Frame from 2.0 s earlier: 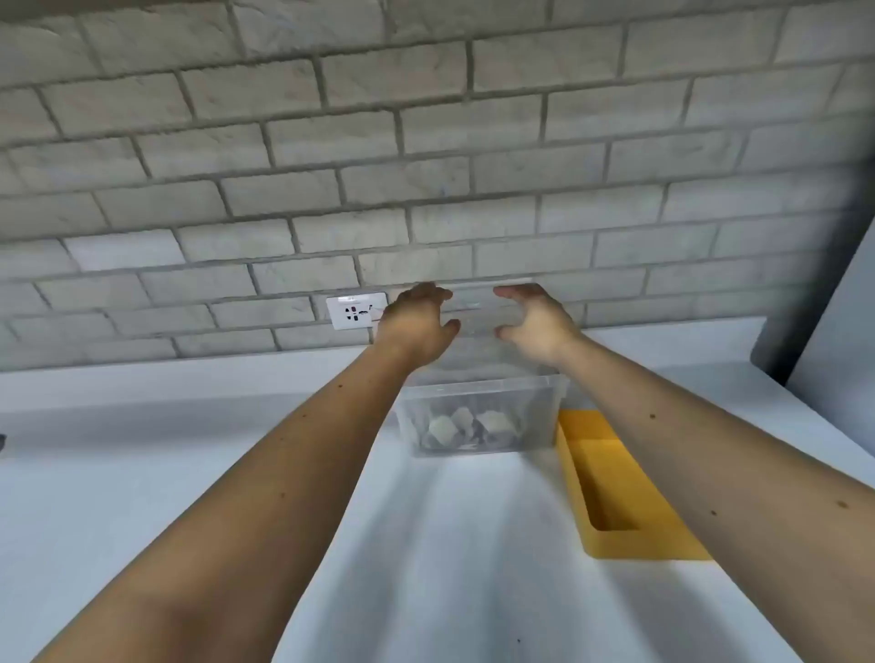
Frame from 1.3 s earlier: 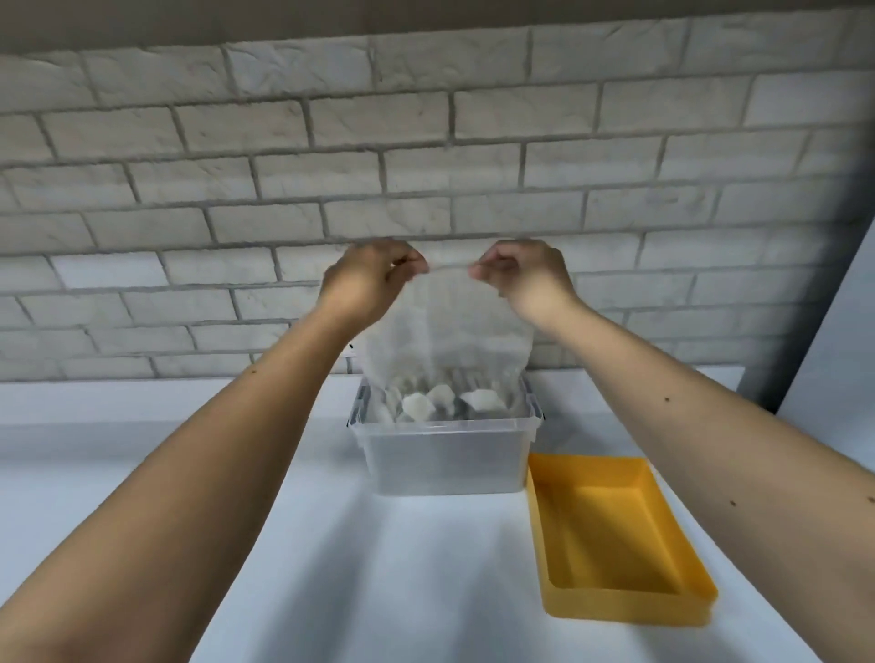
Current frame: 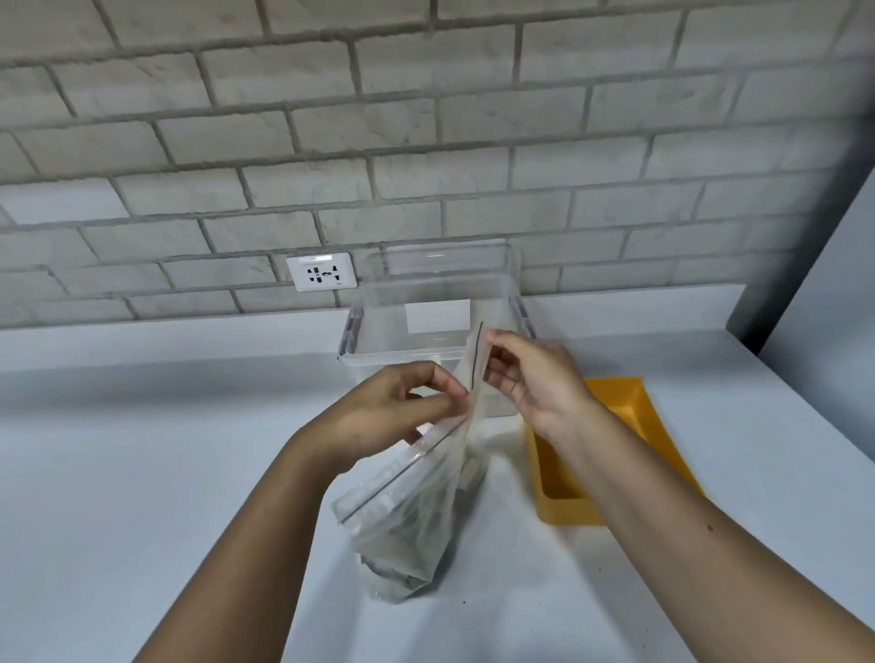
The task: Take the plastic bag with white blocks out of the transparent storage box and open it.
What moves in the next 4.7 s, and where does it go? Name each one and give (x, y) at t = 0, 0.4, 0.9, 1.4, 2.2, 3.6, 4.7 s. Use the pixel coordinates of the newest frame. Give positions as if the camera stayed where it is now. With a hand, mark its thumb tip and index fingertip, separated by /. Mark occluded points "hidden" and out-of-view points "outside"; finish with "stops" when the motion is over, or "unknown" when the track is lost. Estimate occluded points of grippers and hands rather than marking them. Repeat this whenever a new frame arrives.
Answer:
clear zip plastic bag of white sachets: (414, 499) (417, 496) (426, 480) (428, 469) (443, 471) (454, 439) (452, 461)
left hand: (462, 402)/(460, 403) (472, 346)/(468, 355) (435, 340)/(443, 342) (426, 338)/(420, 316) (448, 403)/(437, 433) (399, 405)/(430, 412) (414, 445)/(417, 453)
right hand: (485, 336)/(482, 336) (466, 330)/(460, 337) (473, 328)/(472, 322) (456, 344)/(449, 353) (444, 397)/(454, 415) (497, 407)/(495, 388) (495, 402)/(489, 412)

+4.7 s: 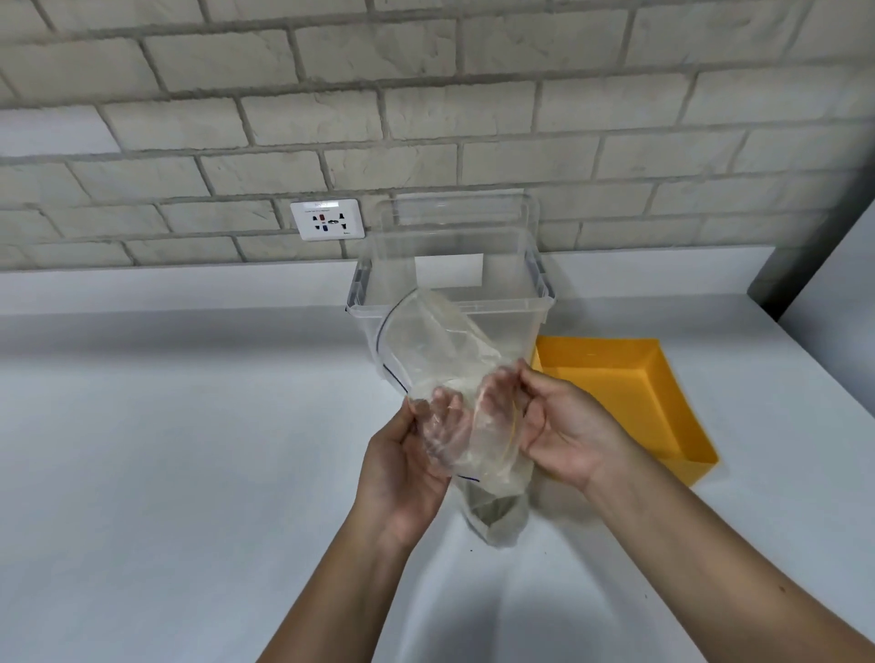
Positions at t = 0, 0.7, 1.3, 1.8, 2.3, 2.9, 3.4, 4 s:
clear zip plastic bag of white sachets: (465, 417) (466, 442) (472, 460) (464, 491) (453, 507) (449, 437) (451, 458) (440, 445)
left hand: (426, 399)/(431, 407) (382, 372)/(423, 381) (374, 390)/(390, 433) (396, 391)/(414, 393) (433, 416)/(433, 458) (386, 395)/(415, 404) (411, 427)/(427, 432) (350, 416)/(382, 424)
right hand: (512, 358)/(507, 368) (494, 383)/(492, 361) (512, 376)/(503, 405) (495, 364)/(494, 396) (479, 419)/(507, 411) (481, 367)/(482, 371) (474, 402)/(475, 421) (496, 377)/(524, 400)

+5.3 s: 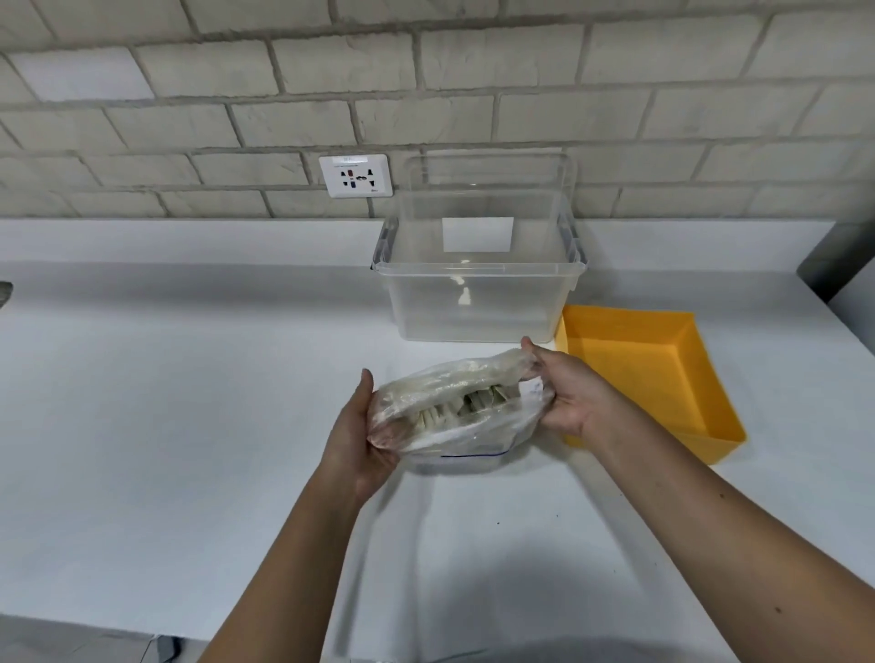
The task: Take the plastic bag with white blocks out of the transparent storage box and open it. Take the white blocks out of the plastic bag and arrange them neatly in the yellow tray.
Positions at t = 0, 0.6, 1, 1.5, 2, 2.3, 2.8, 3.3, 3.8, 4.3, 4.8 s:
clear zip plastic bag of white sachets: (458, 410) (456, 410) (456, 409) (456, 404) (454, 401) (443, 395) (443, 405) (456, 405) (455, 404) (462, 398) (457, 412)
left hand: (376, 372)/(409, 393) (431, 352)/(420, 371) (417, 368)/(403, 358) (391, 398)/(377, 400) (385, 399)/(400, 397) (380, 407)/(366, 401) (395, 413)/(394, 412) (379, 408)/(407, 384) (425, 450)/(416, 366) (418, 442)/(416, 359) (425, 454)/(414, 370)
right hand: (511, 342)/(501, 362) (501, 389)/(511, 341) (496, 363)/(509, 325) (505, 353)/(495, 363) (510, 365)/(501, 368) (504, 383)/(493, 366) (488, 365)/(483, 366) (505, 360)/(488, 358) (497, 445)/(483, 352) (499, 422)/(496, 339) (485, 454)/(491, 391)

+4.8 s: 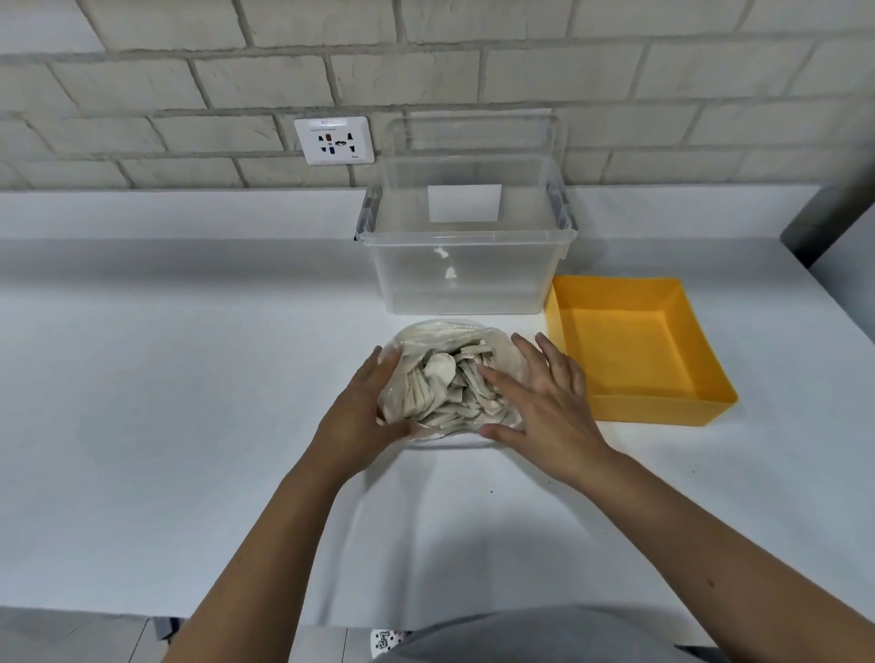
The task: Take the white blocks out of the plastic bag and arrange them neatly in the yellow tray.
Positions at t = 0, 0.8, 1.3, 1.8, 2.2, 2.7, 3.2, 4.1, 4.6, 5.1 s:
white tea bag sachet: hidden (453, 373) (468, 386) (406, 368) (392, 372) (417, 384) hidden hidden hidden hidden
white tea bag sachet: hidden hidden hidden hidden hidden (464, 346) (432, 370) (386, 372) (385, 369) (423, 363)
white tea bag sachet: hidden hidden hidden hidden hidden hidden hidden hidden (425, 381) (457, 347)
left hand: (417, 427)/(404, 344) (429, 372)/(438, 371) (435, 381)/(431, 358) (396, 354)/(400, 360) (381, 360)/(388, 360) (392, 369)/(406, 375) (411, 373)/(435, 374) (364, 352)/(371, 357) (356, 352)/(365, 358) (397, 348)/(406, 355)
right hand: (477, 425)/(482, 363) (481, 384)/(478, 362) (479, 367)/(481, 361) (463, 335)/(458, 340) (438, 388)/(449, 394) (482, 339)/(490, 336) (456, 386)/(464, 383) (454, 350)/(451, 357) (435, 369)/(440, 367) (468, 353)/(471, 353)

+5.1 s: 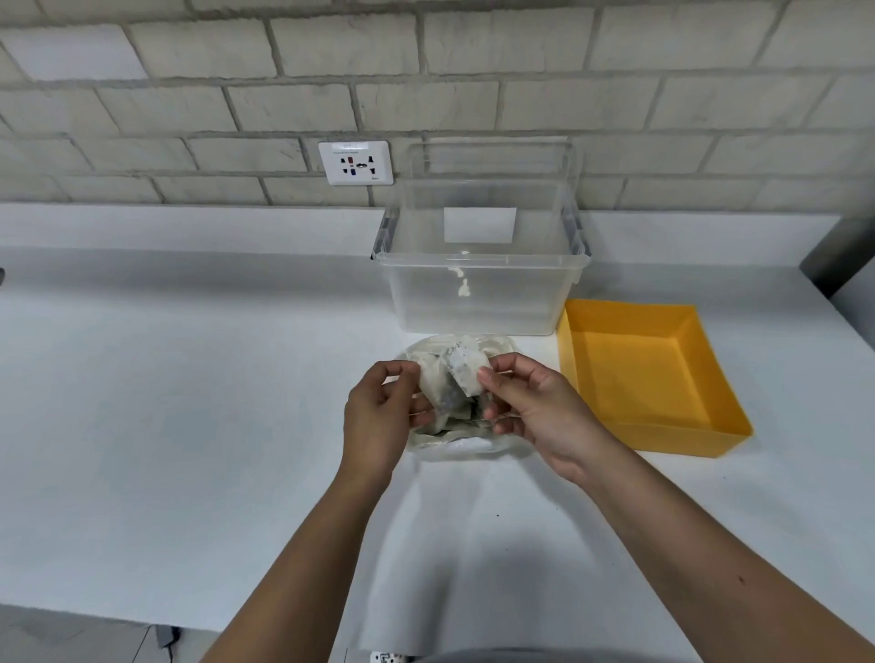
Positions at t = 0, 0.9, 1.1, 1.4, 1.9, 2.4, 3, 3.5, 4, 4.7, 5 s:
white tea bag sachet: (468, 369) (469, 398) (466, 397) (465, 397) (399, 368) (395, 374) hidden hidden hidden hidden hidden
white tea bag sachet: hidden hidden hidden hidden hidden (453, 397) (446, 385) (418, 382) (390, 374) hidden hidden
left hand: (408, 367)/(417, 374) (447, 373)/(456, 382) (441, 381)/(452, 387) (439, 369)/(454, 375) (387, 355)/(394, 357) (385, 361)/(393, 361) (431, 363)/(444, 374) (409, 376)/(415, 365) (379, 370)/(386, 360) (425, 379)/(427, 372) (424, 363)/(438, 381)
right hand: (478, 376)/(481, 376) (475, 399)/(461, 352) (466, 394)/(453, 342) (462, 391)/(457, 340) (475, 364)/(470, 351) (460, 387)/(465, 382) (456, 380)/(468, 369) (442, 367)/(453, 356) (437, 422)/(453, 421) (449, 385)/(463, 391) (439, 381)/(462, 388)

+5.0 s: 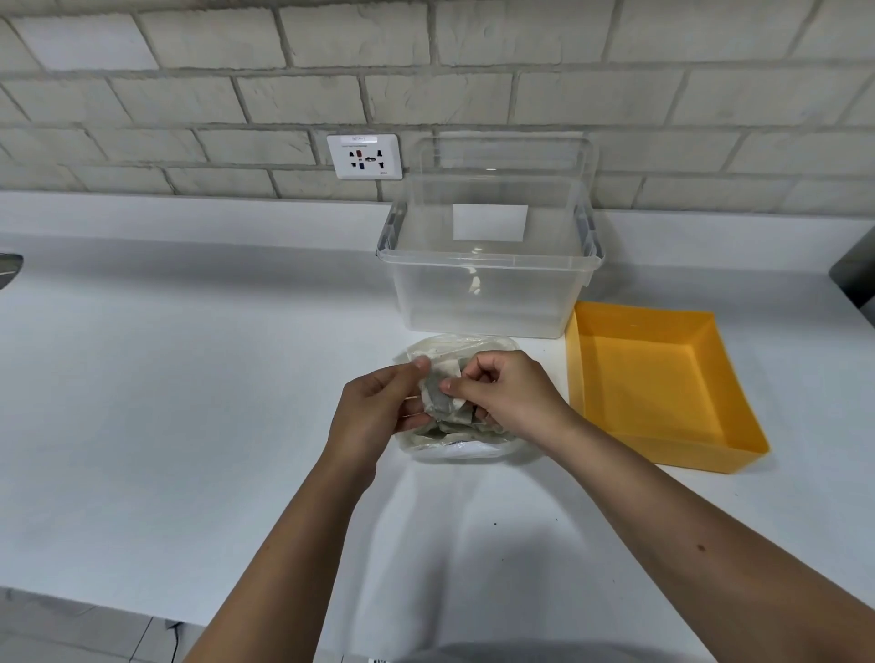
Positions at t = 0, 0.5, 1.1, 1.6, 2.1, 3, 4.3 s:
white tea bag sachet: (442, 390) (421, 393) (426, 381) hidden hidden (581, 368) (595, 362)
white tea bag sachet: hidden hidden (471, 397) (521, 374) (582, 382) (595, 343) (595, 318)
left hand: (423, 365)/(436, 385) (410, 373)/(412, 376) (409, 363)/(417, 364) (510, 370)/(516, 382) (559, 373)/(566, 364) (573, 350)/(574, 356) (579, 353)/(578, 348)
right hand: (438, 384)/(462, 393) (465, 436)/(457, 423) (495, 381)/(497, 385) (542, 386)/(541, 391) (589, 360)/(599, 352) (599, 332)/(603, 332) (606, 349)/(610, 350)

